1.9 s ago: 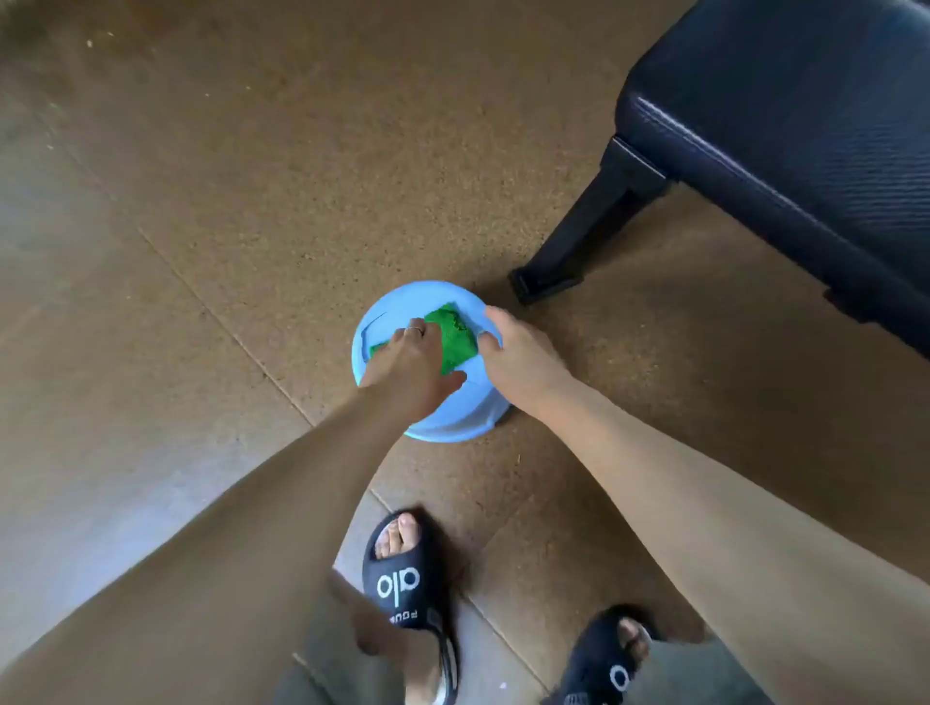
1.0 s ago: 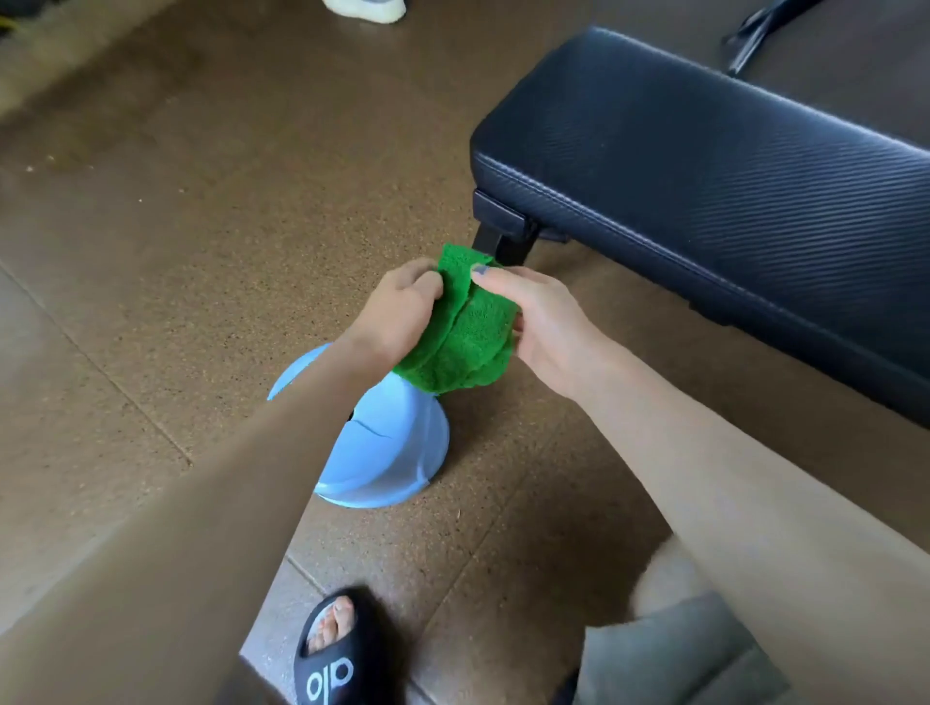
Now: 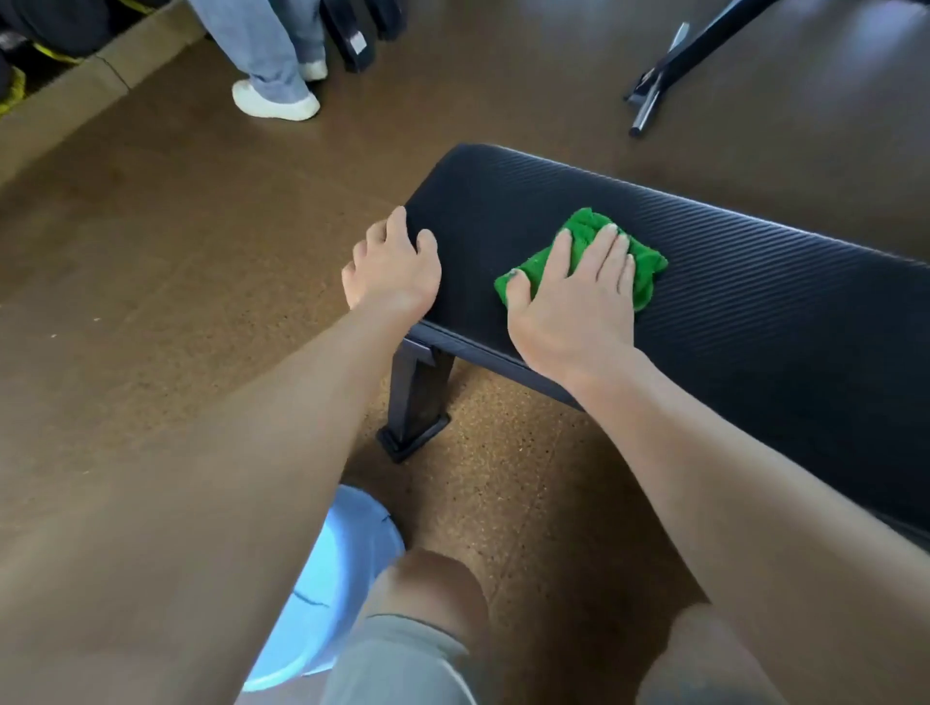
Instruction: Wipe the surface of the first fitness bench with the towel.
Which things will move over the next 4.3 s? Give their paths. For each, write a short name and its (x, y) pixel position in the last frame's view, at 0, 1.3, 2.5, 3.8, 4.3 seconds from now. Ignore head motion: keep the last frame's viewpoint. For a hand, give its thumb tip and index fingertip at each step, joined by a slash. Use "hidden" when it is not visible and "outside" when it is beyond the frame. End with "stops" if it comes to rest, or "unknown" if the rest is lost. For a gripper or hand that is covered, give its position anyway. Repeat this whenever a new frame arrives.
green towel: (584, 265) (507, 262) (559, 266) (613, 364) (551, 333)
left hand: (417, 231)/(398, 213) (403, 247)/(392, 214) stops
right hand: (520, 273)/(570, 230) (466, 275)/(479, 231) (513, 288)/(528, 251) (599, 424)/(592, 345) (545, 392)/(527, 318)

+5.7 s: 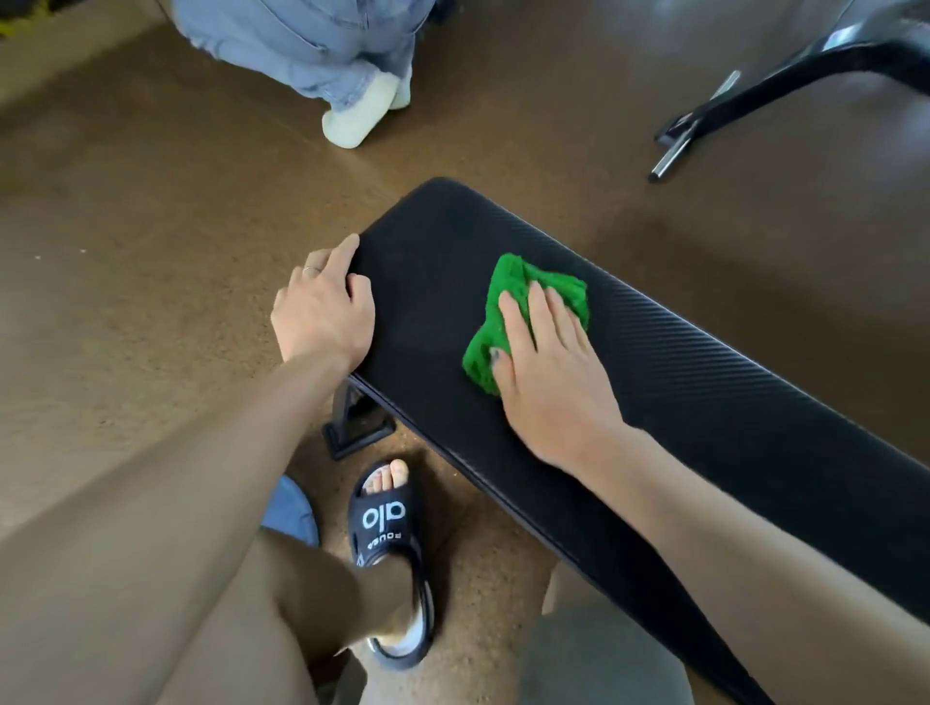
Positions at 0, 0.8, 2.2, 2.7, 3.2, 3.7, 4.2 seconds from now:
green towel: (525, 317) (362, 305) (361, 362) (345, 346) (390, 239) (431, 332) (462, 313)
left hand: (347, 271)/(349, 234) (304, 280)/(329, 286) (256, 268)/(305, 274) (247, 253)/(278, 255) (286, 248)/(319, 280) (406, 283)/(401, 249) (498, 349)/(496, 297)
right hand: (503, 346)/(516, 296) (349, 329)/(340, 292) (392, 415)/(369, 401) (370, 402)/(339, 374) (378, 258)/(388, 232) (417, 358)/(425, 295) (633, 381)/(646, 337)

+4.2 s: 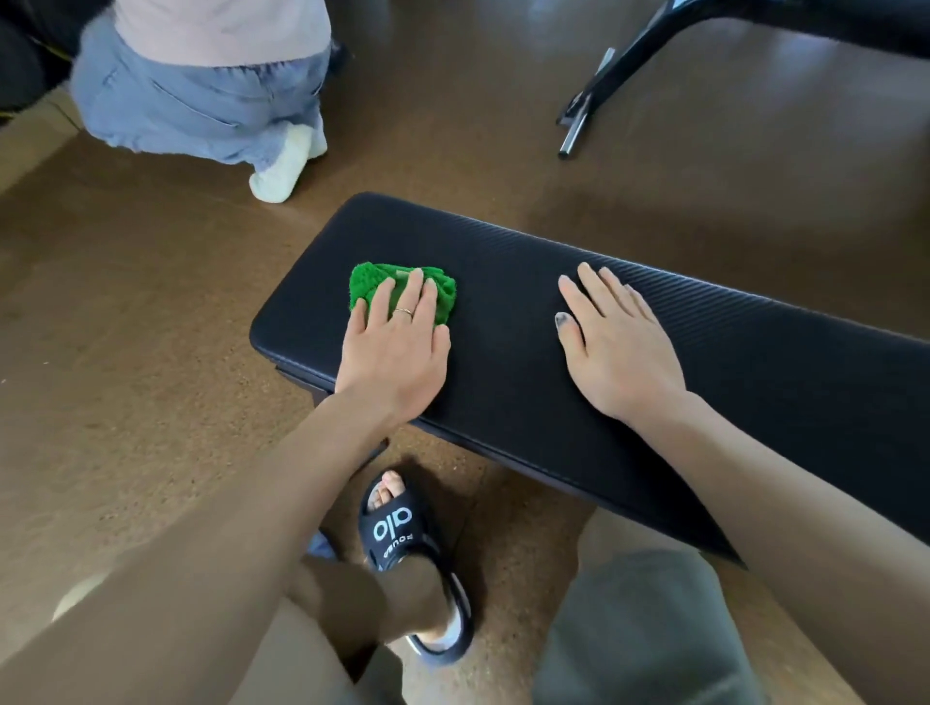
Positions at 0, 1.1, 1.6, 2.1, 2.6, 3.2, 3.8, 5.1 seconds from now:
green towel: (403, 298) (529, 281) (517, 392) (533, 442) (554, 429) (597, 399) (628, 350) (687, 462)
left hand: (442, 320)/(430, 278) (545, 288)/(562, 246) (525, 421)/(548, 364) (556, 493)/(564, 429) (573, 485)/(586, 423) (616, 432)/(629, 382) (656, 381)/(667, 332) (699, 521)/(717, 468)
right hand: (565, 314)/(568, 277) (601, 293)/(611, 267) (605, 289)/(615, 271) (606, 292)/(614, 269) (667, 309)/(665, 292) (729, 342)/(742, 313) (735, 335)/(738, 311) (866, 416)/(885, 384)

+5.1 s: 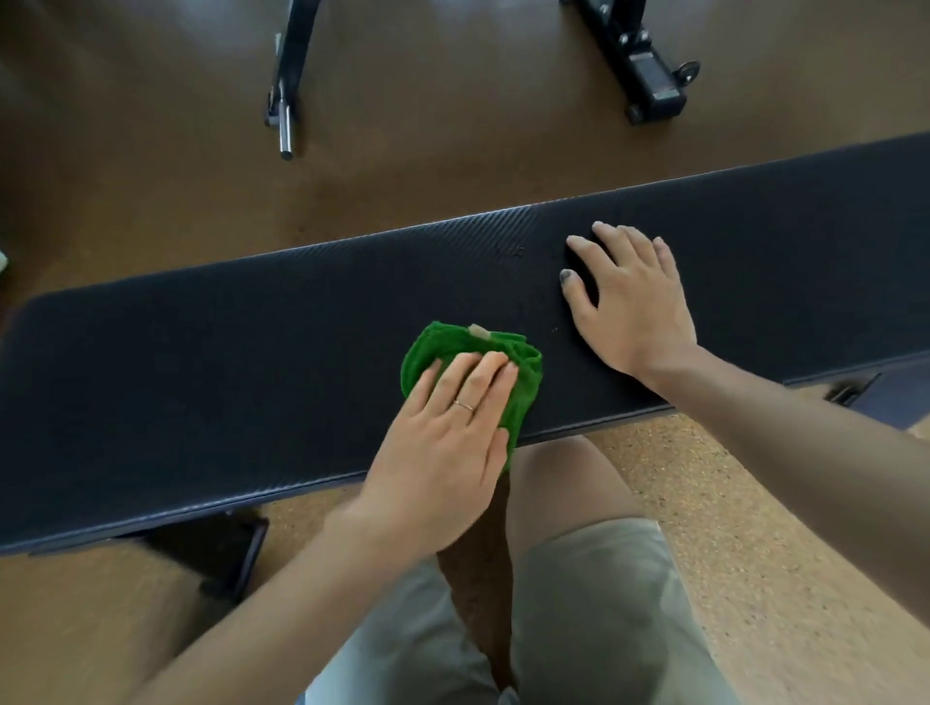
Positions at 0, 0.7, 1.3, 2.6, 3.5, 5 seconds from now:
green towel: (472, 382) (372, 417) (471, 404) (569, 294) (632, 219) (752, 277)
left hand: (499, 425)/(499, 372) (398, 462)/(396, 399) (503, 431)/(490, 373) (612, 289)/(584, 248) (678, 225)/(663, 184) (796, 291)/(792, 250)
right hand: (573, 270)/(578, 237) (579, 260)/(579, 236) (658, 270)/(635, 242) (698, 260)/(670, 228) (754, 221)/(745, 201) (822, 210)/(802, 192)

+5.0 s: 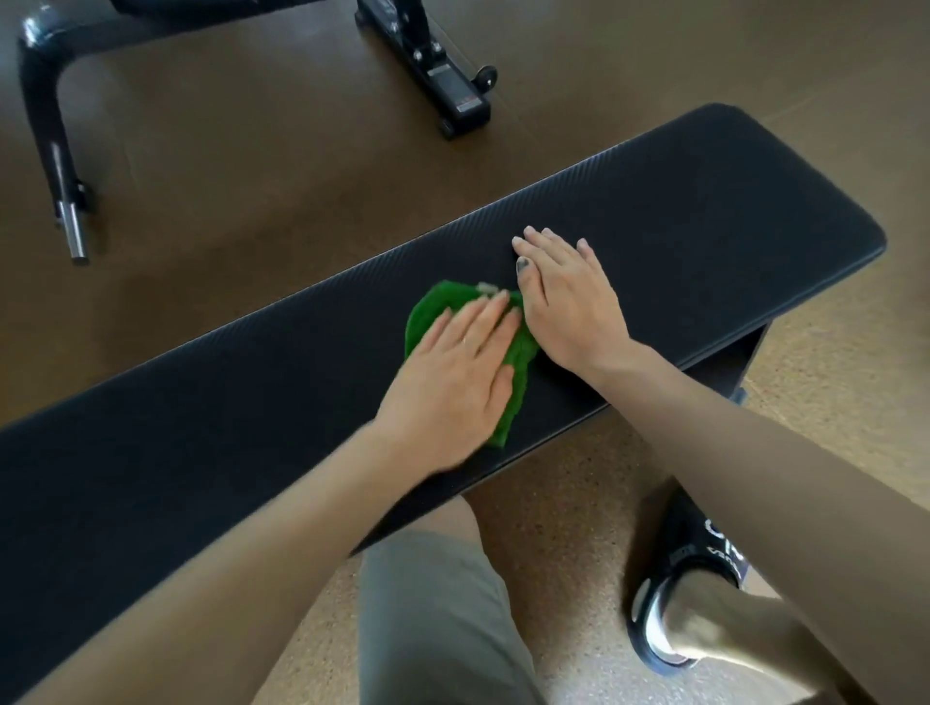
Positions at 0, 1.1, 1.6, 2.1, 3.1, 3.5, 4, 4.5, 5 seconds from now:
green towel: (471, 350) (493, 415) (523, 406) (635, 329) (538, 210) (655, 281) (721, 288) (748, 264) (792, 237)
left hand: (506, 360)/(508, 308) (511, 461)/(523, 395) (543, 450)/(554, 384) (680, 345)/(657, 288) (571, 184)/(541, 164) (702, 275)/(661, 230) (772, 307)/(740, 254) (792, 286)/(769, 233) (835, 263)/(817, 213)
right hand: (526, 260)/(520, 235) (645, 279)/(640, 248) (711, 267)/(699, 246) (736, 218)/(715, 214) (705, 184)/(692, 182) (702, 173)/(684, 177) (777, 178)/(765, 155) (826, 173)/(804, 153) (856, 176)/(796, 186)

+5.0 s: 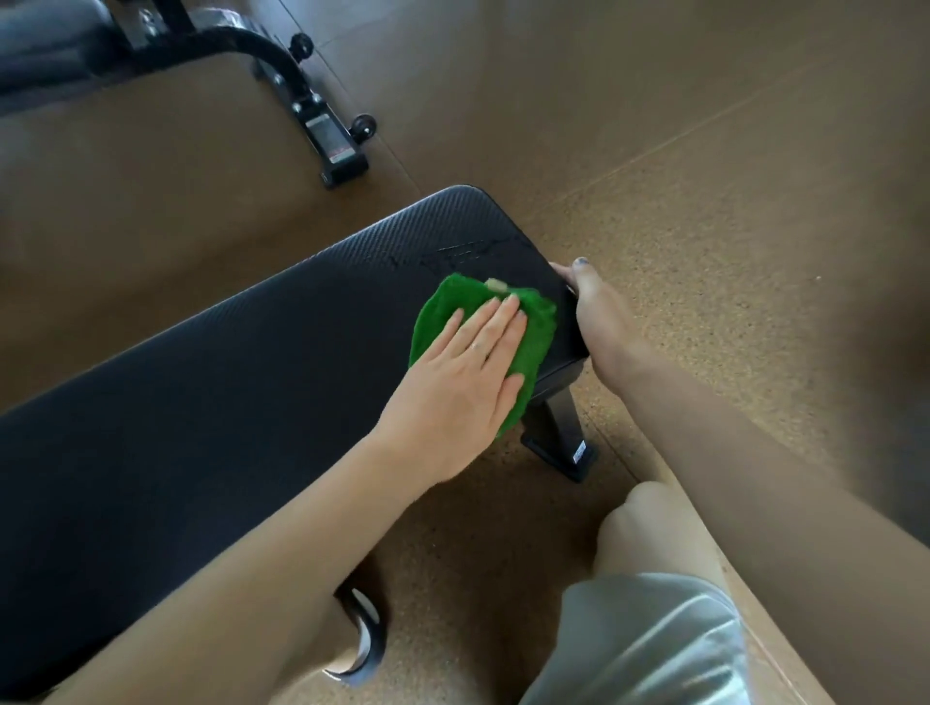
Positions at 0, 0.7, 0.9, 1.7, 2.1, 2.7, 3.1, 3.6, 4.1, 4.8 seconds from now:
green towel: (482, 343) (532, 340) (447, 376) (471, 229) (400, 301) (371, 320) (471, 199) (412, 326) (415, 352) (452, 370)
left hand: (516, 373)/(516, 313) (558, 379)/(565, 315) (471, 399)/(475, 334) (495, 222)/(493, 186) (417, 293)/(417, 244) (396, 314)/(384, 271) (509, 215)/(504, 189) (433, 325)/(443, 277) (445, 360)/(449, 305) (440, 311)/(457, 273)
right hand: (578, 263)/(538, 269) (596, 262)/(553, 273) (543, 240)/(519, 263) (521, 238)/(532, 268) (480, 221)/(517, 228) (484, 222)/(516, 235) (515, 190)/(516, 227) (486, 219)/(510, 219) (487, 223)/(512, 225) (461, 297)/(470, 248)

